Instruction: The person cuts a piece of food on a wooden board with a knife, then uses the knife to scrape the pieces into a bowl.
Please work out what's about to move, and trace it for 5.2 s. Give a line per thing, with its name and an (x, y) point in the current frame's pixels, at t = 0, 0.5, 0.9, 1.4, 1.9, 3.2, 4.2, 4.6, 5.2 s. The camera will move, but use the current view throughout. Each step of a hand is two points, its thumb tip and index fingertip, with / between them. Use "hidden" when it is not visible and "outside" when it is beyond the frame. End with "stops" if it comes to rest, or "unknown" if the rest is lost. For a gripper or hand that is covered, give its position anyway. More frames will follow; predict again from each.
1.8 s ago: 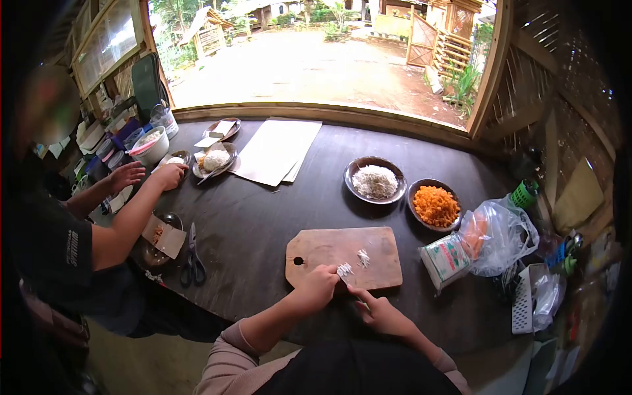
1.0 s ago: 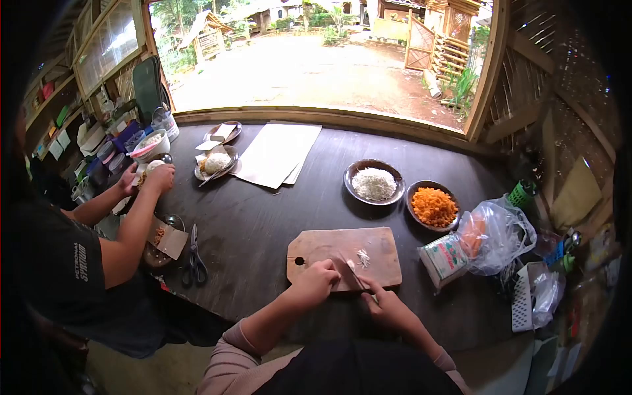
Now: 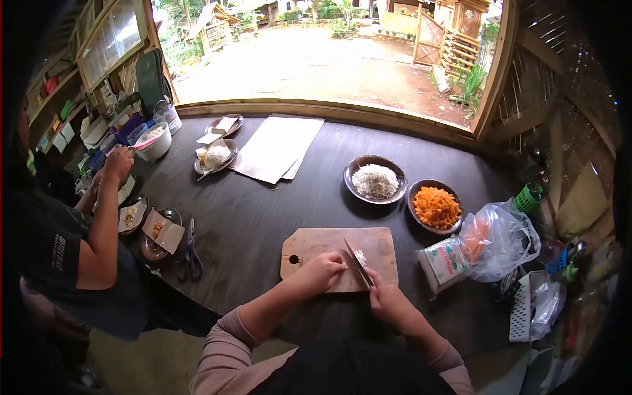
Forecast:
kitchen knife: (358, 265) (351, 272) (353, 276) (347, 269) (349, 269) (351, 275) (351, 274) (351, 274) (347, 269)
left hand: (338, 271)/(344, 268) (339, 281)/(346, 272) (338, 284)/(344, 275) (341, 286)/(342, 277) (344, 285)/(341, 280) stops
right hand: (372, 287)/(367, 264) (363, 295)/(360, 273) (362, 304)/(358, 282) (361, 301)/(353, 275) (360, 298)/(355, 275) (365, 300)/(357, 281) (364, 297)/(357, 280) (364, 300)/(356, 282) (358, 291)/(353, 272)

